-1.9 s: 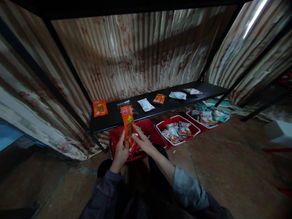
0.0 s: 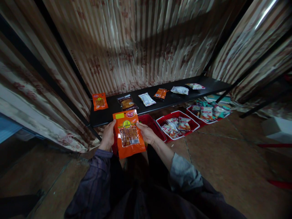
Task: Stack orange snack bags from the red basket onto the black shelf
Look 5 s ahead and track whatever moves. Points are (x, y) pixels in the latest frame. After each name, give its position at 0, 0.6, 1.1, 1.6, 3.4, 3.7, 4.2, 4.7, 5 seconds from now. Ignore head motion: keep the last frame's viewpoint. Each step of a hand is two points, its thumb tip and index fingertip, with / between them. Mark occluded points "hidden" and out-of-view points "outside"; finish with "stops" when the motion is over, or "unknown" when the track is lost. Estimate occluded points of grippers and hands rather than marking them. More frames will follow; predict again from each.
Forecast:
orange snack bag: (129, 134) (130, 121) (129, 121) (127, 115) (102, 103) stops
left hand: (117, 120)/(118, 121) (127, 136)/(127, 135) (123, 132)/(118, 122) (132, 129)/(126, 121) (98, 107)/(96, 104) (97, 107)/(96, 103) (97, 108)/(97, 104) (99, 108)/(99, 105) (99, 108)/(99, 105)
right hand: (135, 123)/(134, 124) (136, 114)/(134, 114) (136, 115)/(134, 114) (129, 115)/(127, 116) (107, 101)/(106, 102) (107, 102)/(105, 103) (107, 103)/(107, 104) (106, 102)/(108, 102) (106, 102)/(106, 99)

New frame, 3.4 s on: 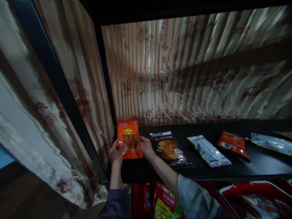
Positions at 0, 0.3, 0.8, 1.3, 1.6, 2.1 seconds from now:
right hand: (137, 139)/(134, 140) (135, 137)/(132, 138) (134, 138)/(133, 140) (133, 137)/(134, 136) (132, 137)/(133, 131) (131, 137)/(132, 131)

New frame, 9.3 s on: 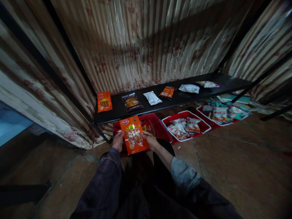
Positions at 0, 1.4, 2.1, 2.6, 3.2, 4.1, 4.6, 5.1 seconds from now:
orange snack bag: (134, 134) (135, 131) (128, 116) (127, 116) (128, 116) (129, 120) (130, 119) (131, 114)
left hand: (125, 132)/(124, 132) (126, 128)/(125, 129) (123, 118)/(122, 120) (121, 118)/(120, 119) (128, 129)/(125, 122) (128, 133)/(125, 125) (128, 134)/(127, 125) unknown

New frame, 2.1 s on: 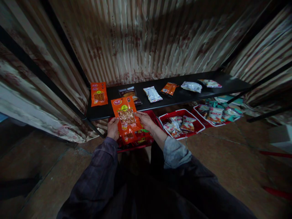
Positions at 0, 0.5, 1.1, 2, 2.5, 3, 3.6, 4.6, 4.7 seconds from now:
orange snack bag: (126, 115) (124, 115) (126, 116) (127, 121) (129, 120) (130, 113) (121, 126) (130, 128) (130, 128)
left hand: (120, 117)/(119, 118) (118, 117)/(116, 118) (125, 131)/(122, 123) (126, 137)/(123, 127) (125, 137)/(124, 126) unknown
right hand: (133, 113)/(134, 113) (134, 125)/(133, 120) (137, 128)/(137, 123) (138, 127)/(138, 125) (139, 126)/(139, 123) (138, 123)/(135, 119) (134, 130)/(131, 122) (136, 120)/(136, 119) (136, 120)/(136, 118)

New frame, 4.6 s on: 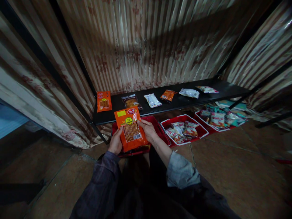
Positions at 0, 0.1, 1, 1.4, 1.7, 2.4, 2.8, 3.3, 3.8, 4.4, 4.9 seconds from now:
orange snack bag: (131, 128) (131, 128) (130, 122) (124, 119) (124, 119) (125, 122) (124, 121) (121, 120) (124, 120) (132, 122) (132, 128)
left hand: (123, 127)/(125, 125) (123, 127)/(125, 125) (126, 136)/(125, 130) (121, 134)/(120, 129) (122, 134)/(120, 129) (122, 134)/(121, 130) (123, 133)/(121, 130) (122, 132)/(121, 129) (125, 132)/(125, 128) (139, 140)/(136, 129) (119, 122)/(120, 122)
right hand: (137, 121)/(137, 121) (137, 121)/(137, 120) (135, 115)/(136, 115) (132, 126)/(131, 118) (134, 131)/(131, 118) (135, 133)/(133, 121) (135, 131)/(132, 119) (131, 131)/(128, 120) (125, 131)/(127, 118) (136, 122)/(134, 121) (137, 127)/(136, 127)

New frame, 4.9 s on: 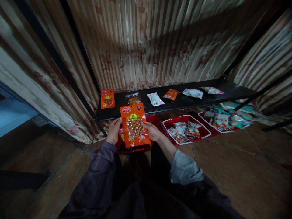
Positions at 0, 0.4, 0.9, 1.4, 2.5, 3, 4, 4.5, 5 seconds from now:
orange snack bag: (135, 125) (132, 127) (134, 121) (133, 118) (131, 115) (128, 112) (118, 101) (118, 101) (120, 102)
left hand: (123, 118)/(123, 119) (120, 118)/(119, 119) (125, 125)/(125, 124) (129, 130)/(127, 127) (127, 127)/(126, 125) (125, 124)/(124, 122) (114, 108)/(113, 108) stops
right hand: (140, 123)/(138, 123) (138, 125)/(137, 126) (140, 119)/(139, 119) (139, 120)/(137, 116) (138, 126)/(137, 119) (136, 115)/(136, 115) (122, 101)/(123, 101) (123, 103)/(123, 102) (124, 104)/(125, 103)

